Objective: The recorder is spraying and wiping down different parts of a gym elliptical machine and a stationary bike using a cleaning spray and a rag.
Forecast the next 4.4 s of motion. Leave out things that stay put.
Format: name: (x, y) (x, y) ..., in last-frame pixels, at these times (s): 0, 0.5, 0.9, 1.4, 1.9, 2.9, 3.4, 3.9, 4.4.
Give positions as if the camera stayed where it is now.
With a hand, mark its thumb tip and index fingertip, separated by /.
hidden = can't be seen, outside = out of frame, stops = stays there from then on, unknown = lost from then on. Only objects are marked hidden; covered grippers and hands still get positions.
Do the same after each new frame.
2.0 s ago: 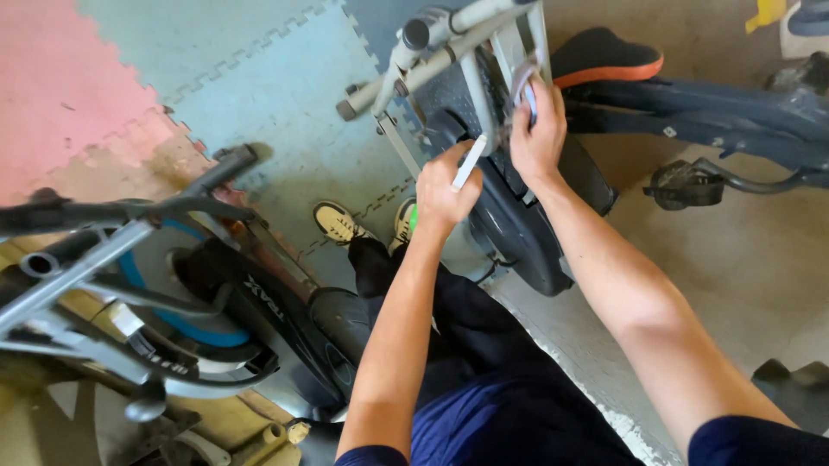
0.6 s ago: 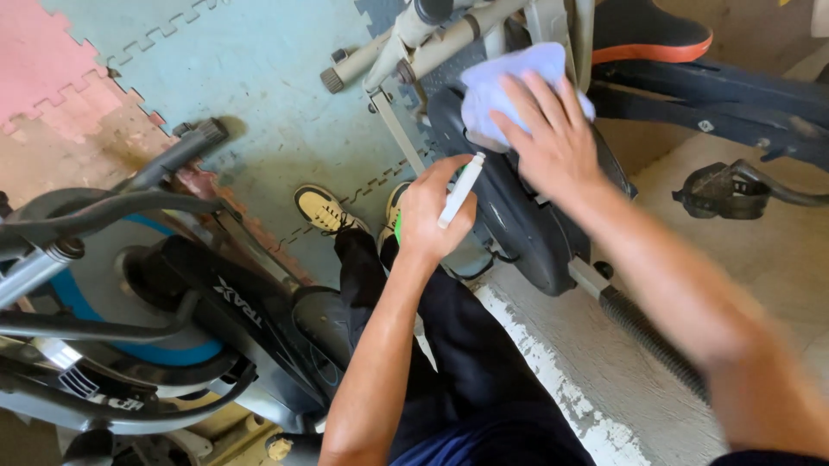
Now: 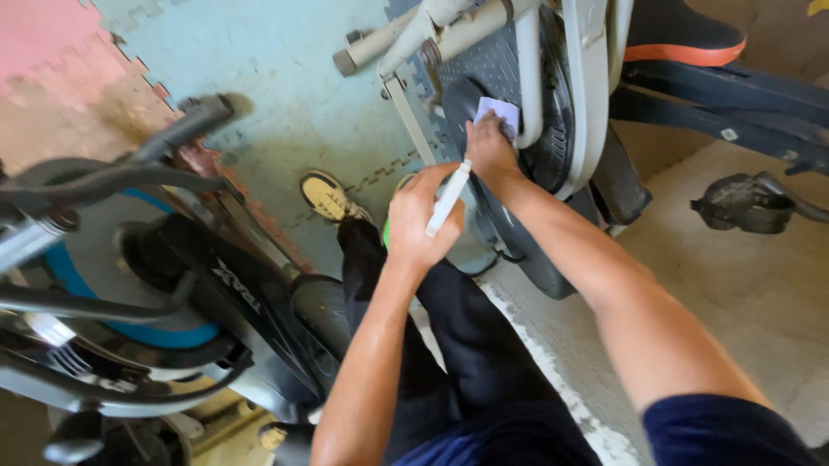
green spray bottle with white nozzle: (422, 215) (428, 190) (401, 177) (395, 144) (359, 183) (317, 188) (328, 155) (338, 172) (333, 157)
light purple cleaning rag: (497, 119) (514, 25) (468, 41) outside outside (424, 26) (389, 55) (403, 16) (388, 51)
left hand: (450, 202)/(457, 165) (453, 179)/(459, 132) (423, 161)/(424, 106) (428, 119)/(428, 79) (379, 170)/(376, 122) (336, 167)/(329, 132) (347, 138)/(341, 110) (350, 154)/(342, 127) (347, 136)/(340, 113)
right hand: (479, 147)/(476, 119) (529, 79)/(507, 51) (454, 85)/(457, 40) (595, 4)/outside (425, 37)/outside (392, 55)/(402, 32) (383, 87)/(380, 64) (407, 61)/(402, 24) (382, 75)/(382, 60)

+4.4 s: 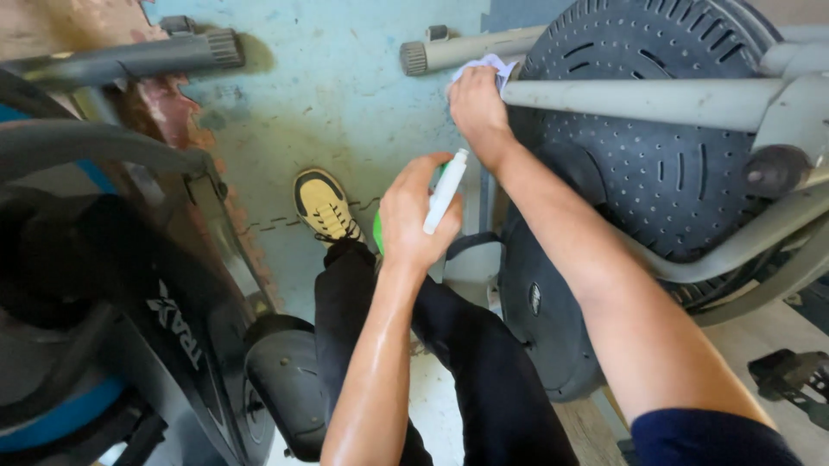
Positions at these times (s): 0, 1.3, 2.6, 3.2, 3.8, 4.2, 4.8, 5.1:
green spray bottle with white nozzle: (414, 210) (408, 139) (402, 93) (412, 94) (427, 116) (451, 169) (578, 418) outside
light purple cleaning rag: (484, 73) (442, 24) (450, 63) (476, 34) (423, 47) (473, 107) (616, 279) (745, 306)
left hand: (448, 190)/(449, 153) (444, 115)/(442, 87) (432, 85)/(433, 45) (442, 82)/(439, 45) (458, 99)/(456, 62) (482, 149)/(481, 112) (650, 396)/(662, 342) (748, 451)/(771, 411)
right hand: (465, 98)/(470, 80) (435, 55)/(447, 28) (450, 64)/(455, 74) (458, 37)/(477, 19) (414, 73)/(428, 46) (436, 177)/(422, 157) (604, 299)/(615, 266) (748, 348)/(751, 322)

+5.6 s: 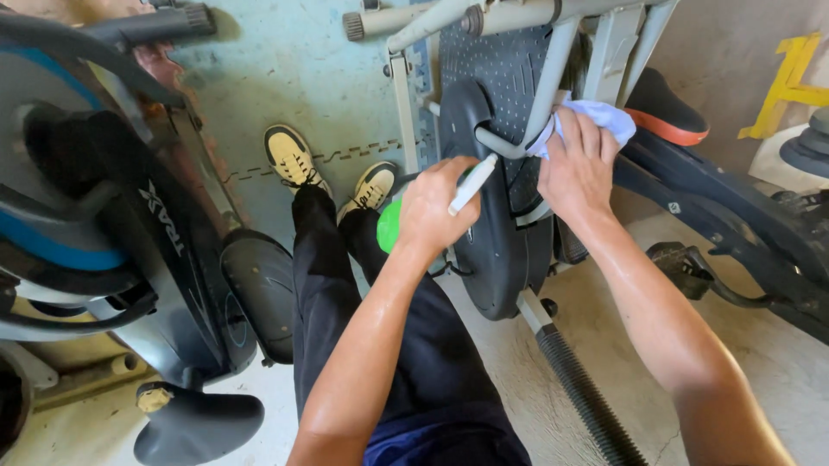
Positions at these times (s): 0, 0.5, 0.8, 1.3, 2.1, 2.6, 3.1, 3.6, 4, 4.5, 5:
green spray bottle with white nozzle: (427, 207) (428, 175) (417, 172) (427, 182) (487, 192) (476, 188) (477, 183) (416, 145) (376, 112) (379, 77) (358, 79)
light purple cleaning rag: (586, 124) (532, 100) (500, 90) (478, 116) (437, 112) (374, 103) (367, 95) (353, 114) (339, 106) (352, 97) (343, 86)
left hand: (470, 187)/(478, 164) (464, 152)/(470, 129) (449, 162)/(462, 131) (450, 171)/(468, 133) (477, 151)/(446, 124) (417, 145)/(386, 119) (408, 143)/(375, 116) (362, 139)/(343, 109) (336, 129)/(327, 119) (352, 113)/(344, 114) (343, 102)/(335, 104)
right hand: (552, 162)/(554, 135) (519, 144)/(509, 122) (488, 133)/(478, 111) (490, 169)/(505, 128) (497, 157)/(498, 146) (500, 148)/(493, 148) (498, 150)/(491, 151) (413, 137)/(443, 115) (365, 114)/(396, 85) (376, 98)/(400, 71) (370, 109)/(375, 82)

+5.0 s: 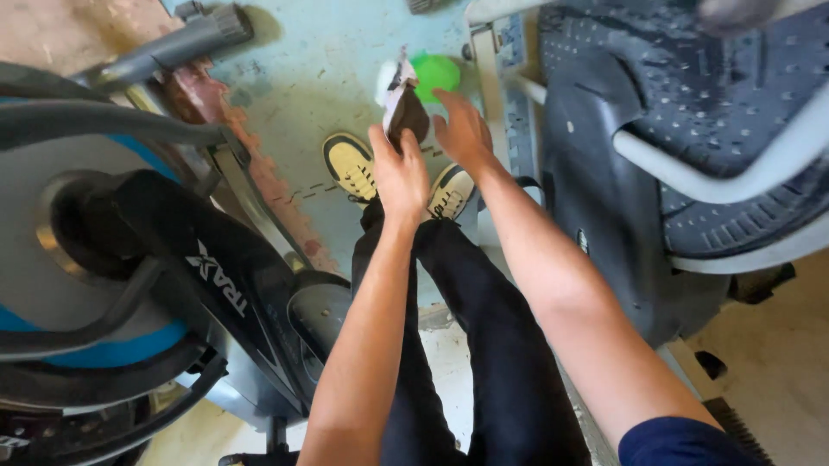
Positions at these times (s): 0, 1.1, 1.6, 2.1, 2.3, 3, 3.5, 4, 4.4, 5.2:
green spray bottle with white nozzle: (424, 76) (390, 63) (394, 57) (409, 67) stops
light purple cleaning rag: (404, 106) (338, 95) (341, 101) (441, 105) (545, 127) (779, 57) (735, 85) (684, 29) (716, 43) (684, 84)
left hand: (405, 130)/(396, 131) (352, 119)/(349, 129) (352, 131)/(352, 138) (448, 136)/(437, 145) (548, 137)/(528, 146) (796, 84)/(788, 28) (763, 104)/(752, 81) (718, 18)/(694, 1) (699, 41)/(698, 32) (679, 72)/(681, 73)
right hand: (441, 115)/(446, 77) (361, 75)/(357, 42) (393, 81)/(393, 54) (470, 102)/(469, 75) (679, 134)/(679, 115) outside outside outside outside outside

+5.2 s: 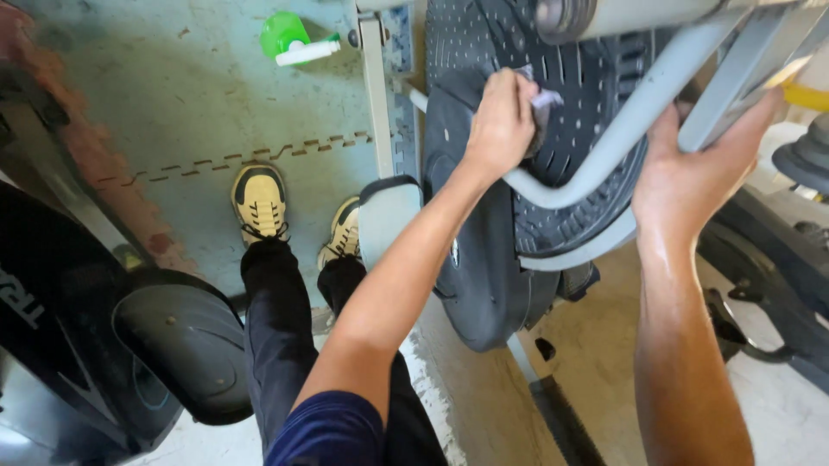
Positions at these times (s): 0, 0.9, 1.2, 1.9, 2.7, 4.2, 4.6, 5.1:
light purple cleaning rag: (536, 106) (486, 29) (584, 76) (610, 82) (505, 31) (508, 19) (526, 103) (502, 38)
left hand: (533, 95)/(534, 96) outside (612, 96)/(617, 85) (614, 55)/(611, 56) (502, 8)/(491, 15) (592, 9)/outside (524, 66)/(517, 73) (485, 13)/(484, 32)
right hand: (669, 126)/(738, 84) (666, 131)/(731, 94) (662, 128)/(745, 86) (660, 129)/(745, 85) (668, 129)/(721, 95) (654, 134)/(711, 98) (651, 128)/(718, 91) (658, 129)/(732, 84)

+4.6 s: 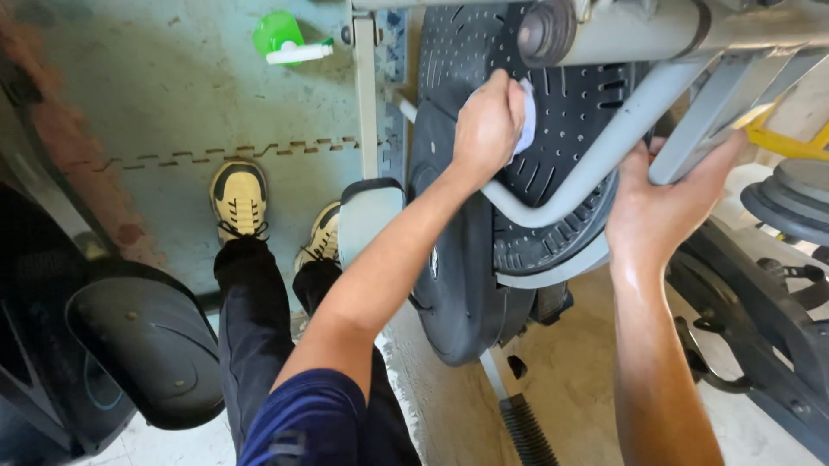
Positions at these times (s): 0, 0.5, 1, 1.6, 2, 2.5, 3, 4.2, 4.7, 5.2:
light purple cleaning rag: (521, 116) (501, 53) (516, 95) (566, 84) (518, 78) (524, 102) (565, 90) (546, 119) (538, 107) (569, 87)
left hand: (521, 81)/(514, 87) (487, 26)/(484, 44) (504, 56)/(504, 72) (552, 42)/(549, 50) (522, 23)/(520, 34) (524, 60)/(522, 77) (624, 77)/(614, 71) (551, 74)/(544, 88) (543, 70)/(540, 83) (581, 25)/outside
right hand: (638, 151)/(702, 121) (645, 153)/(716, 116) (656, 151)/(726, 115) (642, 142)/(702, 121) (646, 150)/(698, 127) (649, 152)/(699, 122) (647, 140)/(716, 114) (644, 128)/(700, 119) (636, 131)/(718, 108) (635, 137)/(716, 113)

